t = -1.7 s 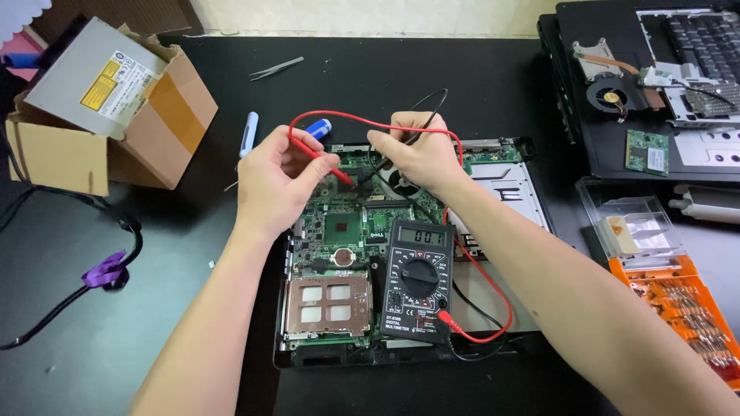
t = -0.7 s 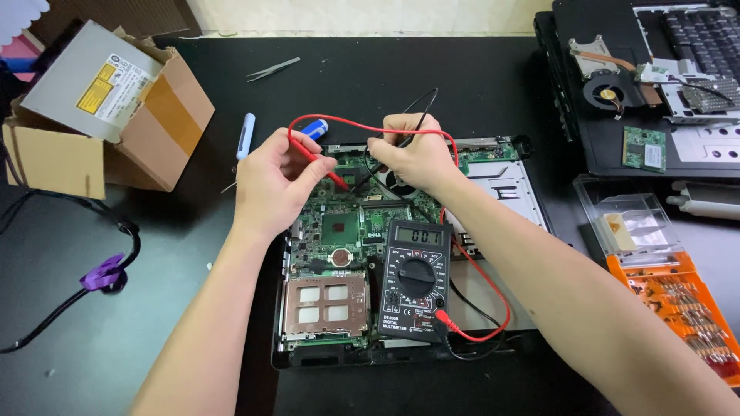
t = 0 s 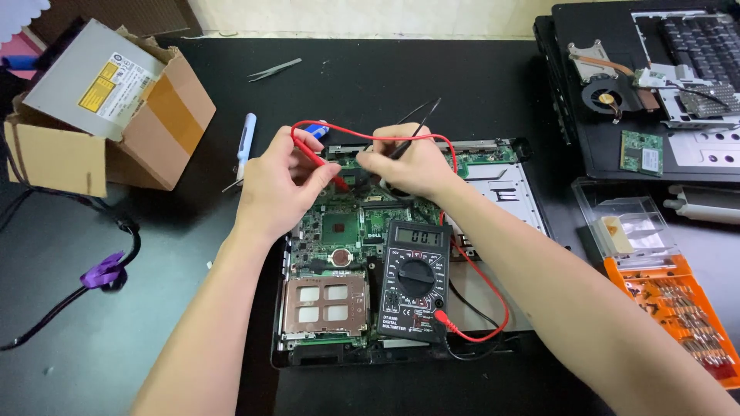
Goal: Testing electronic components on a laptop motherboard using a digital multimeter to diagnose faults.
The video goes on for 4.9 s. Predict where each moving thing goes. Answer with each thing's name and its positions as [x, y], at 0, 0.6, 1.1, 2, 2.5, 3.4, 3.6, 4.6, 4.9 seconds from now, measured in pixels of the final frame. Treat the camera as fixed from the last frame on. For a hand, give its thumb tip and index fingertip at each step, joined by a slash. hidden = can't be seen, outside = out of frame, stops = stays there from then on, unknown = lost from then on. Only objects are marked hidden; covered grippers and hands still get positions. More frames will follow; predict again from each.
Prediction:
right hand: [367, 161]/[376, 171] [355, 170]/[368, 170] [355, 162]/[370, 167] [357, 169]/[370, 173] stops

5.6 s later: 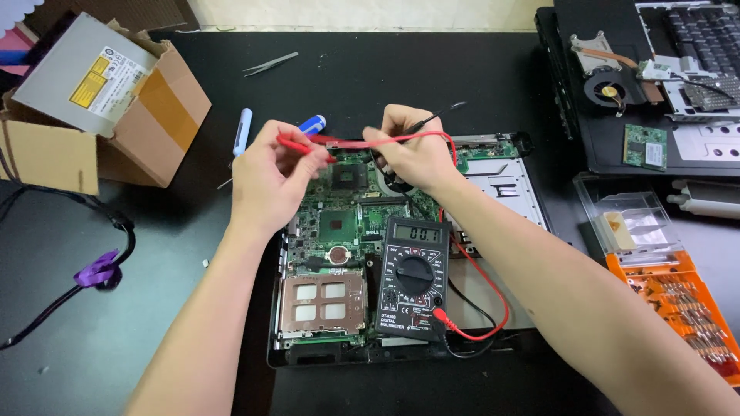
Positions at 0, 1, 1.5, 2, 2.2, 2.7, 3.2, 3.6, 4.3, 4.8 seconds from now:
black multimeter probe with lead: [402, 135] [385, 141] stops
left hand: [326, 153]/[312, 145] [331, 152]/[336, 146] stops
right hand: [365, 133]/[379, 147] [351, 144]/[365, 143] stops

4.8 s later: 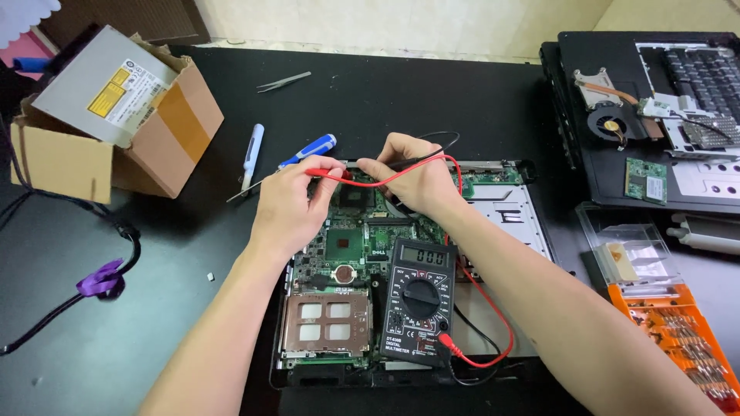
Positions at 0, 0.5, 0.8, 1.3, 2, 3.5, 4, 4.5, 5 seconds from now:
red multimeter probe with lead: [321, 173] [323, 173] [323, 174] [346, 178] [354, 184] [343, 172] [349, 175] stops
black multimeter probe with lead: [398, 164] [398, 164] [399, 163] [429, 151] [419, 157] [420, 165] stops
left hand: [341, 172]/[345, 172] [342, 173]/[345, 173] [342, 174]/[345, 172] [366, 178]/[368, 179] [365, 188]/[371, 181] [356, 174]/[360, 176] [363, 177]/[366, 181] stops
right hand: [360, 166]/[375, 170] [359, 165]/[376, 169] [361, 161]/[377, 167] [399, 146]/[410, 165] [390, 149]/[401, 168] [391, 157]/[406, 176] stops

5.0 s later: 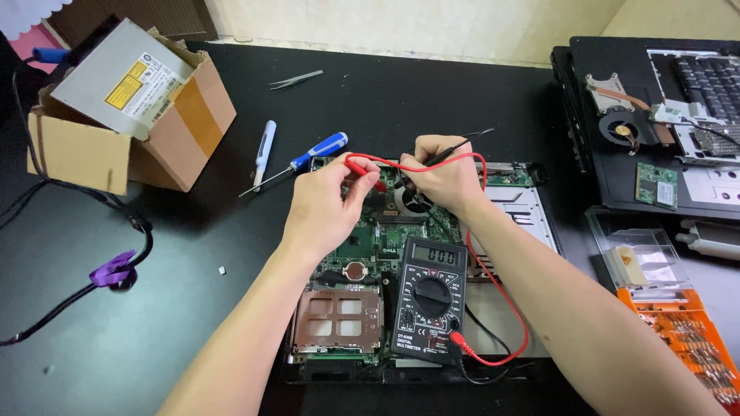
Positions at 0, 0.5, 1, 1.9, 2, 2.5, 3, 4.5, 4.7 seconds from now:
red multimeter probe with lead: [362, 172] [363, 172] [352, 166] [345, 171] [345, 172] [344, 171] [310, 159] [317, 164] [317, 166]
black multimeter probe with lead: [432, 162] [432, 161] [432, 162] [412, 170] [412, 171] [411, 170] [388, 172] stops
left hand: [376, 175]/[376, 177] [376, 174]/[377, 177] [364, 165]/[365, 169] [358, 166]/[358, 168] [358, 166]/[358, 168] [355, 164]/[355, 166] [318, 150]/[321, 153] [328, 156]/[328, 161] [328, 157]/[328, 160]
right hand: [403, 157]/[415, 175] [403, 157]/[416, 175] [394, 161]/[407, 179] [379, 177]/[393, 188] [379, 176]/[393, 188] [378, 175]/[393, 185] [368, 186]/[364, 182] [367, 179]/[367, 184] [368, 176]/[367, 180]

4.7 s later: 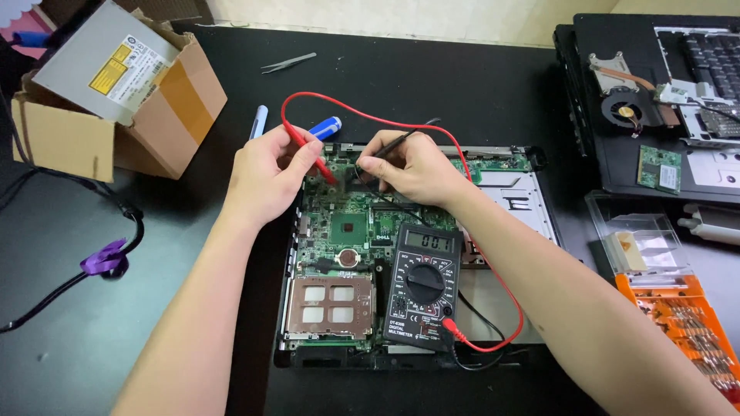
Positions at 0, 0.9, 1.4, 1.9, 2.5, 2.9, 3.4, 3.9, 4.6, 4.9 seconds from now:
black multimeter probe with lead: [378, 154] [379, 157] [377, 158] [377, 158] [377, 159] [377, 159] [376, 159] [378, 155] [367, 164] [365, 170]
right hand: [360, 162]/[360, 166] [360, 165]/[360, 171] [362, 164]/[362, 170] [362, 163]/[361, 171] [363, 163]/[361, 172] [361, 164]/[359, 172] [362, 164]/[361, 171] [367, 155]/[364, 162] [354, 171]/[341, 173] [353, 180]/[340, 181]

